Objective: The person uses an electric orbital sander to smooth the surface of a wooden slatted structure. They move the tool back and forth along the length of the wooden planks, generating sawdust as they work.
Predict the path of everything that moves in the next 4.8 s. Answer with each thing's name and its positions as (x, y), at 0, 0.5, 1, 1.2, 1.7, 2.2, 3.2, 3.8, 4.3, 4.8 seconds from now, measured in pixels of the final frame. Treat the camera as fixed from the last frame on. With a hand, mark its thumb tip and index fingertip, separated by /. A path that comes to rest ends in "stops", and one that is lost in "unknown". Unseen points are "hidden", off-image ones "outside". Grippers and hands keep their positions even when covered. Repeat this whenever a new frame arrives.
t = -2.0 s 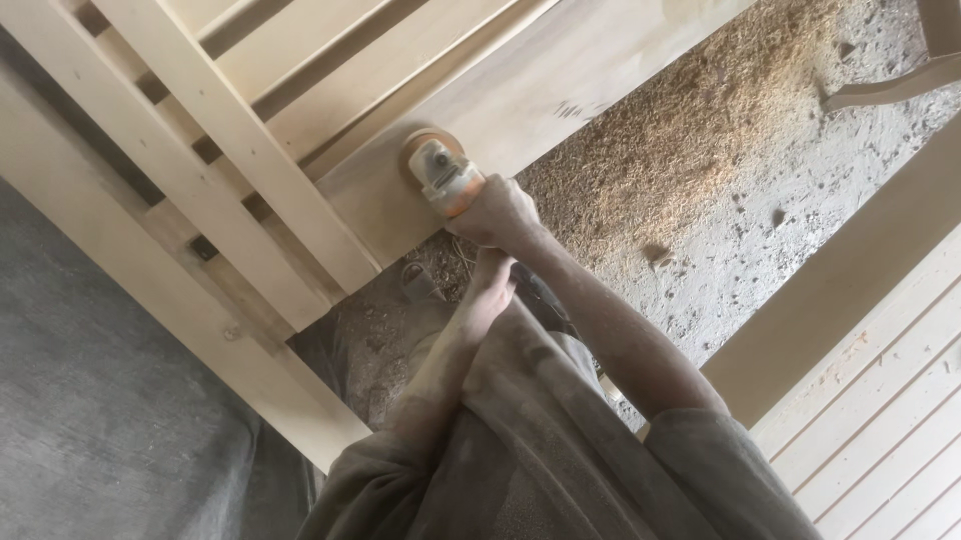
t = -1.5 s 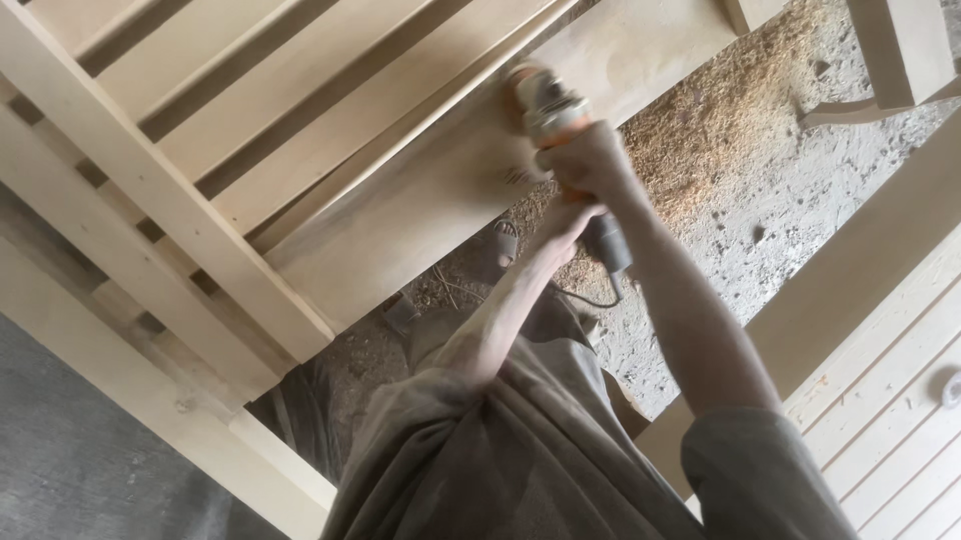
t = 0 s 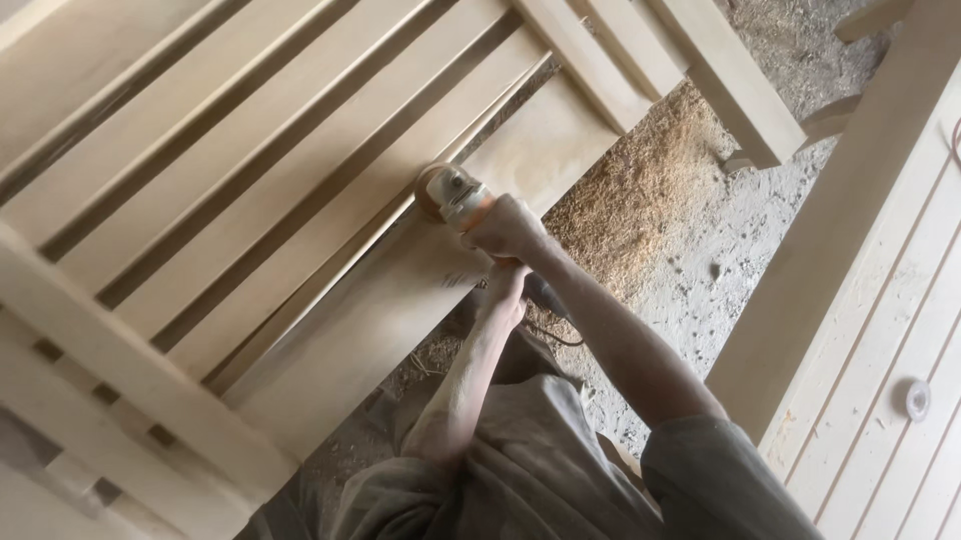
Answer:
orange and grey electric sander: (471, 213) (526, 172) (453, 222) (462, 207) (477, 210) (477, 212) (494, 205) (476, 206) (490, 198) (483, 215)
left hand: (539, 247)/(533, 242) (585, 221)/(580, 221) (520, 259)/(516, 249) (535, 250)/(533, 246) (543, 251)/(533, 236) (535, 261)/(532, 253) (548, 252)/(539, 241) (538, 256)/(534, 245) (548, 258)/(549, 250) (544, 264)/(541, 253)
right hand: (472, 227)/(488, 217) (524, 200)/(540, 194) (457, 236)/(480, 240) (464, 226)/(487, 234) (479, 228)/(499, 228) (479, 238)/(501, 237) (497, 225)/(519, 225) (475, 232)/(496, 234) (485, 220)/(508, 229) (486, 223)/(509, 233)

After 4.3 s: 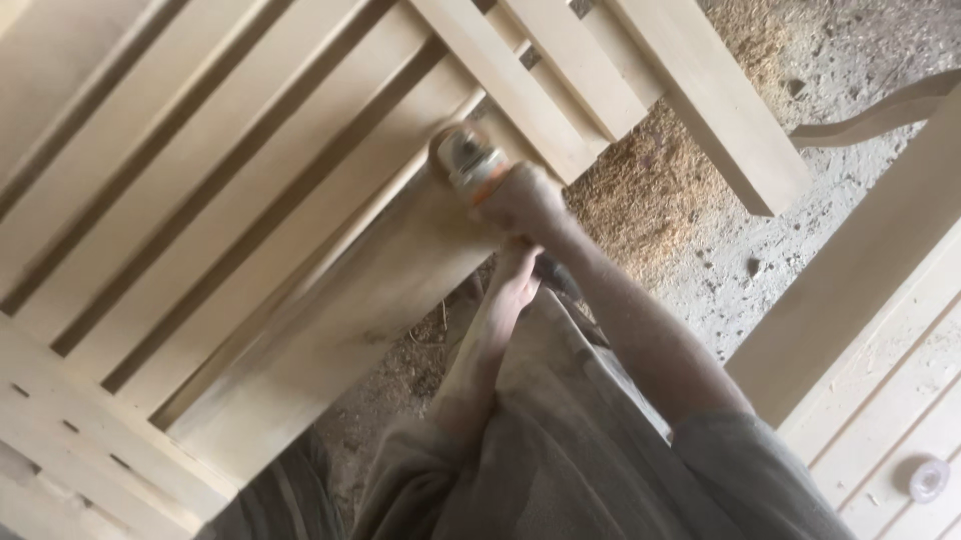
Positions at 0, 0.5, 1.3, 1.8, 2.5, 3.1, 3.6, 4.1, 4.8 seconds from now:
orange and grey electric sander: (483, 177) (476, 196) (486, 181) (492, 186) (470, 198) (433, 244) (510, 201) (411, 291) (428, 253)
left hand: (548, 241)/(550, 230) (543, 247)/(541, 233) (558, 241)/(560, 234) (561, 248)/(558, 236) (537, 252)/(537, 235) (509, 279)/(509, 261) (586, 264)/(580, 248) (500, 316)/(486, 294) (521, 290)/(525, 280)
right hand: (475, 204)/(501, 213) (477, 207)/(503, 217) (483, 203)/(509, 215) (479, 208)/(511, 216) (474, 210)/(500, 214) (441, 268)/(465, 256) (500, 241)/(530, 239) (421, 307)/(437, 296) (433, 271)/(454, 266)

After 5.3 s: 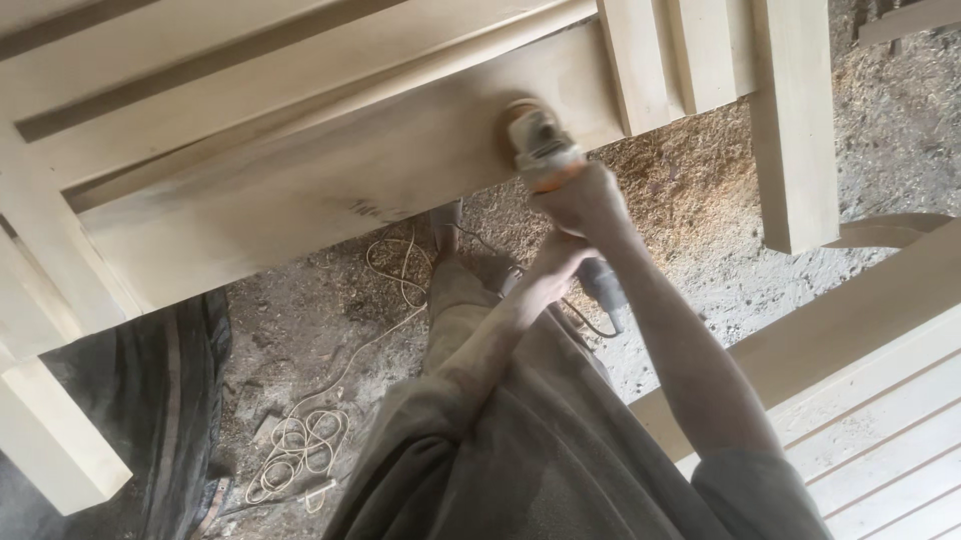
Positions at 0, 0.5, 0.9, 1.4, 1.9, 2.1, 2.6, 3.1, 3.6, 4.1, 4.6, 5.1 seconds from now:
orange and grey electric sander: (553, 170) (445, 180) (535, 169) (465, 176) (582, 145) (586, 147) (498, 153) (512, 147) (458, 174) (588, 168) (594, 156) (606, 117)
left hand: (612, 247)/(608, 234) (516, 239)/(517, 227) (603, 243)/(599, 237) (535, 246)/(539, 236) (631, 232)/(624, 222) (629, 234)/(624, 221) (572, 219)/(571, 210) (582, 220)/(577, 211) (533, 225)/(537, 217) (630, 248)/(627, 231) (630, 236)/(626, 223) (643, 191)/(636, 186)
right hand: (543, 198)/(567, 197) (447, 210)/(468, 207) (537, 200)/(528, 197) (471, 204)/(482, 202) (567, 182)/(588, 177) (561, 176)/(581, 174) (499, 180)/(506, 171) (498, 184)/(518, 175) (460, 201)/(473, 193) (572, 190)/(595, 196) (578, 178)/(597, 181) (588, 141)/(605, 145)

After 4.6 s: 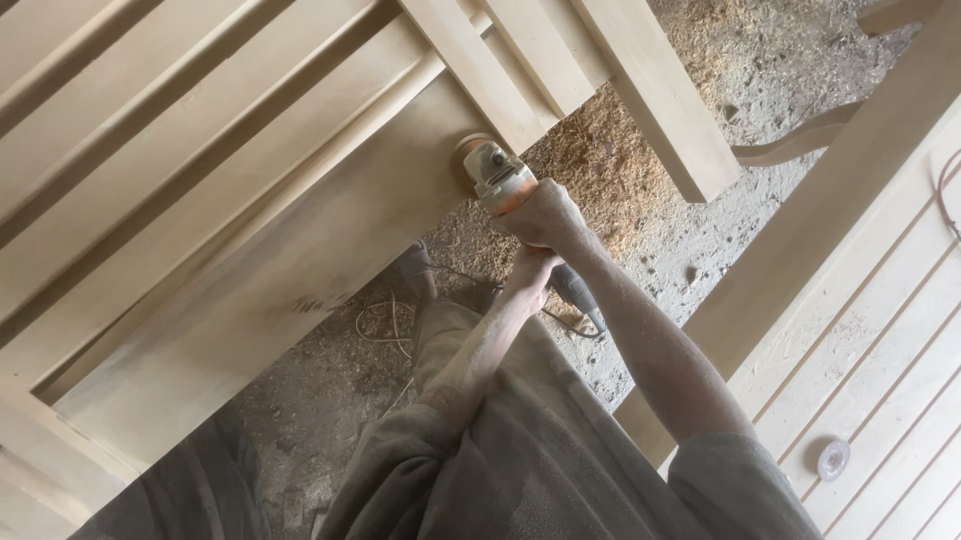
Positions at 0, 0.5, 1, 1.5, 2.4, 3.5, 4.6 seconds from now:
orange and grey electric sander: (509, 191) (507, 150) (454, 158) (467, 141) (478, 174) (469, 208) (473, 191)
left hand: (572, 250)/(567, 237) (568, 206)/(563, 200) (517, 217)/(513, 206) (524, 205)/(504, 201) (531, 241)/(523, 228) (524, 268)/(524, 256) (521, 261)/(523, 253)
right hand: (499, 219)/(521, 212) (498, 179)/(517, 175) (449, 176)/(477, 182) (459, 172)/(482, 170) (471, 202)/(492, 201) (467, 225)/(490, 228) (461, 215)/(488, 221)

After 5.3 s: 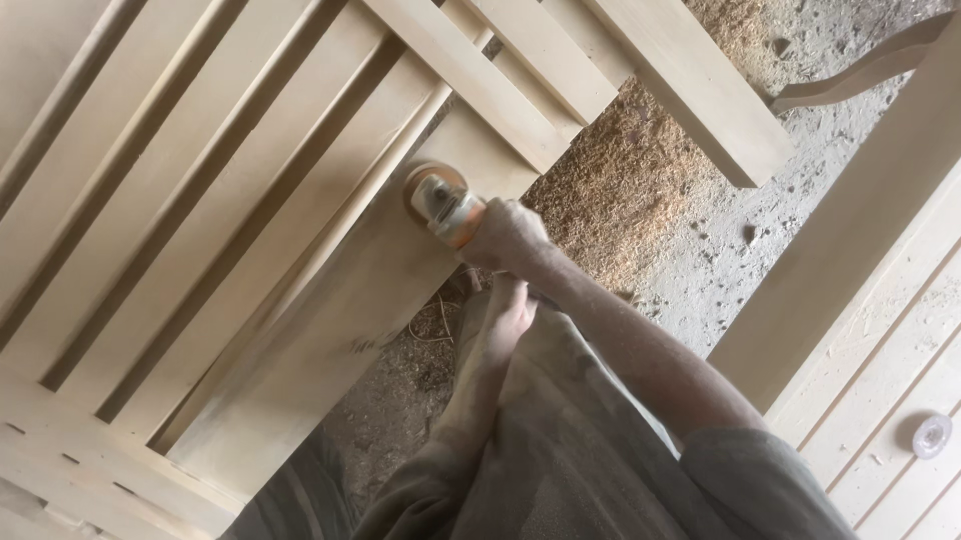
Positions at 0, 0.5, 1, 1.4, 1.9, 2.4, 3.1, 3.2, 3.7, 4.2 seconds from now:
orange and grey electric sander: (459, 222) (483, 216) (500, 197) (499, 193) (468, 229) (472, 221) (452, 260) (455, 244) (526, 180) (479, 210)
left hand: (532, 257)/(528, 243) (561, 258)/(553, 239) (564, 263)/(560, 245) (561, 262)/(556, 245) (543, 256)/(543, 239) (546, 262)/(547, 251) (529, 293)/(529, 274) (531, 299)/(534, 280) (608, 225)/(601, 217) (563, 254)/(558, 243)
right hand: (470, 239)/(492, 230) (480, 237)/(507, 237) (487, 236)/(506, 234) (481, 227)/(509, 231) (484, 232)/(509, 238) (484, 235)/(504, 233) (466, 266)/(477, 249) (473, 270)/(488, 257) (527, 214)/(548, 199) (483, 255)/(497, 237)

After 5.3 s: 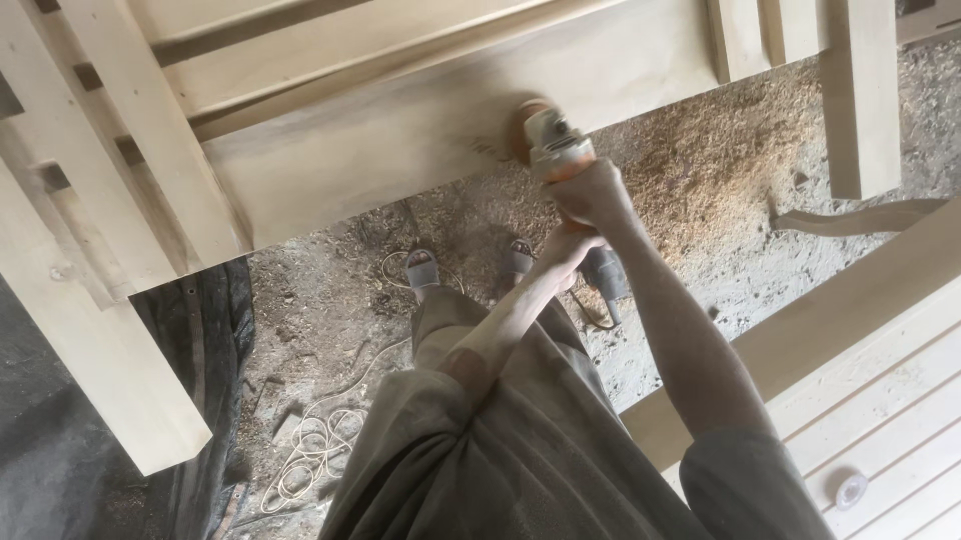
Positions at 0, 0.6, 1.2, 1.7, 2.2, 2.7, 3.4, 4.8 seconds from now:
orange and grey electric sander: (565, 164) (566, 155) (470, 176) (596, 166) (452, 189) (594, 136) (475, 166) (577, 155)
left hand: (617, 231)/(613, 223) (614, 232)/(609, 224) (539, 232)/(538, 223) (642, 240)/(636, 230) (527, 233)/(530, 226) (637, 219)/(634, 214) (541, 226)/(538, 220) (633, 231)/(629, 225)
right hand: (546, 181)/(565, 185) (552, 185)/(571, 189) (465, 204)/(488, 201) (576, 189)/(599, 183) (455, 215)/(473, 210) (574, 165)/(599, 161) (469, 194)/(482, 187) (563, 184)/(589, 182)

